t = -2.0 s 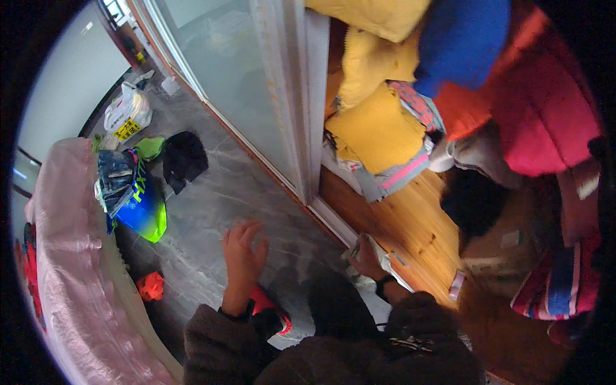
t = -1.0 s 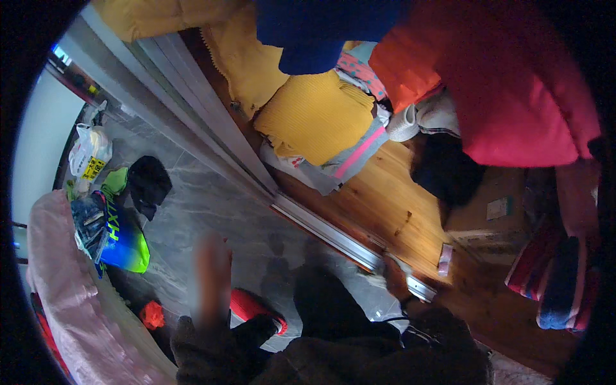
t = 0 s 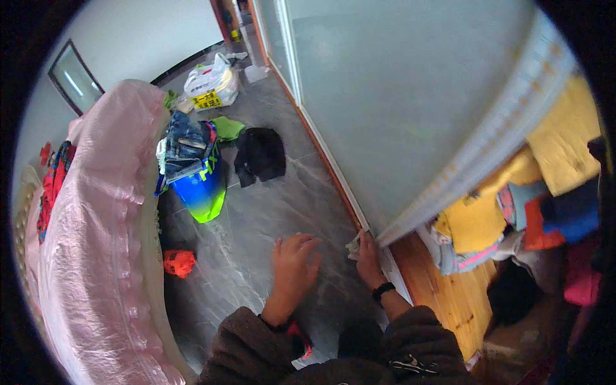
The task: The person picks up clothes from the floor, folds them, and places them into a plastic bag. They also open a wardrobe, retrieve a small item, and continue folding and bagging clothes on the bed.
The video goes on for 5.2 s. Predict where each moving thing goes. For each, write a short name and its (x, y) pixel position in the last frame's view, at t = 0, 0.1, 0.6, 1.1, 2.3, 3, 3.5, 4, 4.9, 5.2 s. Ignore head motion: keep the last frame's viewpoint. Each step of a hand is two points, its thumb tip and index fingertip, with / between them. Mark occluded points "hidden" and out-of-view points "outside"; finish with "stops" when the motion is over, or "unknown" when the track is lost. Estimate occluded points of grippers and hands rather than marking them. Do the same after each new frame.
white cleaning rag: (355, 247) (354, 243) (337, 211) (321, 171) (337, 201) (299, 141) (268, 161) (318, 192) (332, 233) (342, 237)
black garment: (260, 155) (260, 155) (260, 155) (260, 155) (260, 155) (260, 155) (251, 177) (261, 194) (261, 194) (267, 195)
left hand: (317, 258)/(317, 242) (314, 251)/(313, 235) (265, 220)/(254, 213) (251, 198)/(240, 192) (252, 200)/(241, 193) (255, 205)/(242, 199) (250, 208)/(241, 203) unknown
right hand: (363, 251)/(363, 232) (360, 242)/(359, 225) (343, 207)/(341, 187) (329, 166)/(324, 147) (325, 211)/(329, 198) (295, 133)/(299, 125) (255, 169)/(253, 161) (321, 190)/(326, 179) (332, 239)/(340, 221) (339, 249)/(339, 232)

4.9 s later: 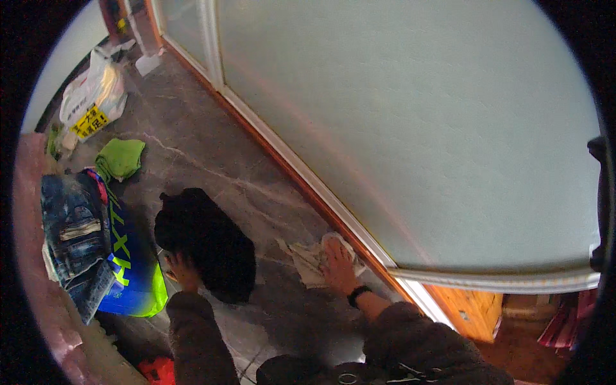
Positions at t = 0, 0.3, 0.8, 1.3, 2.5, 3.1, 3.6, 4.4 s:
white cleaning rag: (320, 260) (330, 257) (405, 319) (417, 341) hidden hidden hidden hidden
black garment: (206, 243) (214, 240) (247, 290) (242, 292) (455, 370) (455, 372) (468, 338) outside
left hand: (189, 257)/(180, 249) (218, 268)/(210, 263) (263, 305)/(257, 297) (210, 276)/(204, 262) (353, 383)/(346, 366) (356, 384)/(316, 301) (381, 352)/(365, 304) outside
right hand: (323, 267)/(326, 241) (332, 271)/(325, 253) (405, 317)/(405, 306) (417, 344)/(416, 338) (476, 334)/(469, 314) (518, 335)/(500, 317) (537, 278)/(525, 258) (541, 295)/(561, 262)

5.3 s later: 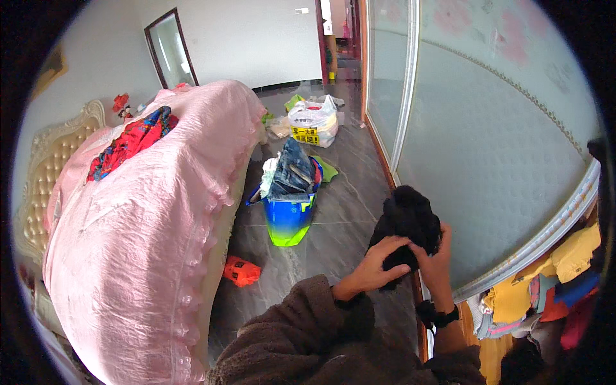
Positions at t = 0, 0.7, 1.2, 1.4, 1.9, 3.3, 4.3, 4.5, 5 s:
black garment: (406, 229) (395, 237) (374, 244) (364, 245) (405, 282) (365, 201) (289, 219) (288, 219) (292, 216)
blue and green tote bag of clothes: (289, 200) (289, 200) (289, 200) (289, 200) (286, 195) (296, 251) (306, 253) (304, 256) (303, 258)
left hand: (401, 262)/(405, 240) (369, 279)/(363, 245) (370, 248)/(363, 231) (364, 244)/(359, 235) (310, 211)/(312, 198) (297, 282)/(293, 277) (310, 233)/(304, 218) (311, 232)/(303, 216) (314, 241)/(310, 214)
right hand: (415, 242)/(432, 222) (435, 208)/(436, 207) (382, 281)/(387, 255) (369, 276)/(376, 259) (428, 288)/(424, 288) (397, 221)/(386, 215) (301, 255)/(299, 255) (335, 253)/(332, 252) (412, 280)/(409, 278)

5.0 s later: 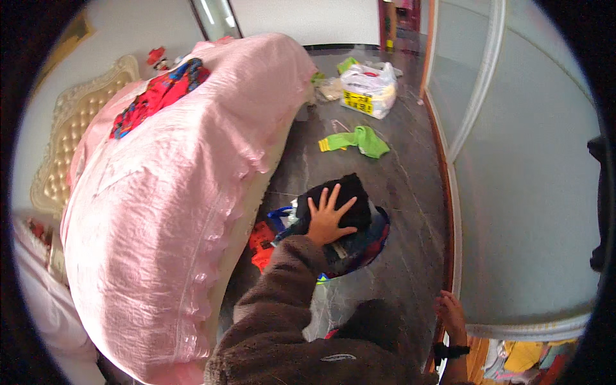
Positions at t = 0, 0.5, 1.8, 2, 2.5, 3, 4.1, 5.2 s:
black garment: (335, 203) (329, 204) (320, 195) (301, 187) (302, 175) stops
blue and green tote bag of clothes: (337, 245) (340, 243) (329, 229) (315, 215) (310, 211) (303, 220) stops
red plastic bag with black print: (262, 244) (262, 244) (262, 244) (262, 244) (262, 244) (265, 252) (419, 257) outside
left hand: (354, 232)/(355, 200) (337, 249)/(345, 209) (347, 228)/(352, 210) (333, 209)/(336, 190) (342, 221)/(344, 196) (272, 265)/(257, 265) (411, 313)/(424, 297) (276, 328)/(295, 323)
right hand: (445, 296)/(442, 291) (403, 267)/(399, 263) (433, 325)/(429, 322) (433, 330)/(429, 327) (414, 319)/(411, 318) (414, 321)/(410, 322) (428, 298)/(440, 274) (476, 351)/(475, 339)

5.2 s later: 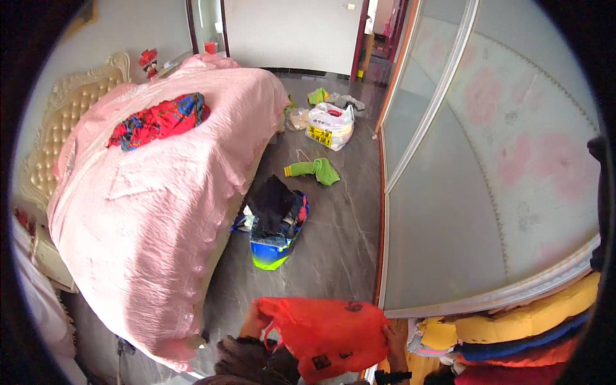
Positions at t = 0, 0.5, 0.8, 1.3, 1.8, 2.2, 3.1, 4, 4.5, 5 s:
red plastic bag with black print: (325, 334) (338, 267) (300, 219) (314, 137) (341, 119) (342, 80) (305, 67) (315, 76) (301, 90) (301, 139)
left hand: (257, 299)/(268, 296) (288, 282)/(267, 222) (211, 175)/(213, 175) (283, 102)/(286, 101) (330, 85)/(327, 87) (277, 89)/(277, 77) (292, 81)/(290, 79) (330, 78)/(330, 74) (297, 93)/(295, 96) (301, 154)/(296, 158)
right hand: (387, 321)/(388, 314) (408, 232)/(381, 231) (397, 170)/(379, 185) (379, 139)/(377, 139) (355, 103)/(352, 109) (403, 88)/(397, 87) (351, 69)/(348, 72) (320, 96)/(314, 95) (306, 99)/(299, 98) (282, 48)/(277, 57)

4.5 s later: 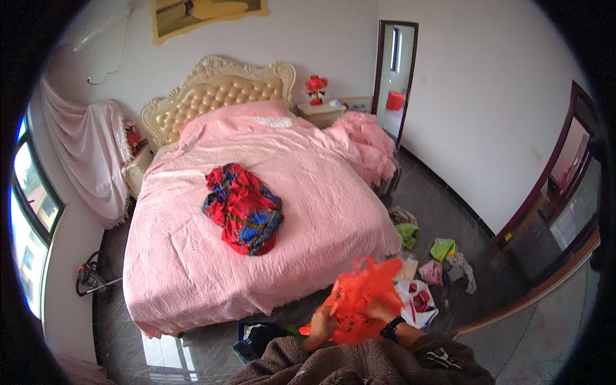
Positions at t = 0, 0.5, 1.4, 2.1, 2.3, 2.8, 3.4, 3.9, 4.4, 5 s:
red plastic bag with black print: (358, 303) (322, 335) (333, 328) (373, 325) (368, 331) (319, 323) (317, 313) (304, 334) (307, 334) (344, 306)
small orange-red bundle: hidden (365, 264) (289, 194) stops
green garment with yellow cuffs: (356, 335) (356, 335) (356, 335) (356, 335) (356, 335) (356, 335) (356, 335) (353, 331) (361, 331) (417, 313)
left hand: (335, 316)/(331, 315) (304, 347)/(301, 344) (327, 340)/(322, 331) (344, 321)/(340, 318) (341, 325)/(333, 323) (292, 329)/(286, 331) (290, 328)/(292, 336) (277, 346)/(268, 348) (279, 340)/(271, 343) (317, 308)/(313, 306)
right hand: (356, 313)/(362, 299) (371, 248)/(364, 249) (353, 330)/(353, 328) (362, 331)/(363, 321) (357, 329)/(360, 312) (395, 325)/(391, 323) (385, 343)/(384, 342) (351, 349)/(352, 345) (363, 350)/(365, 344) (415, 327)/(420, 318)

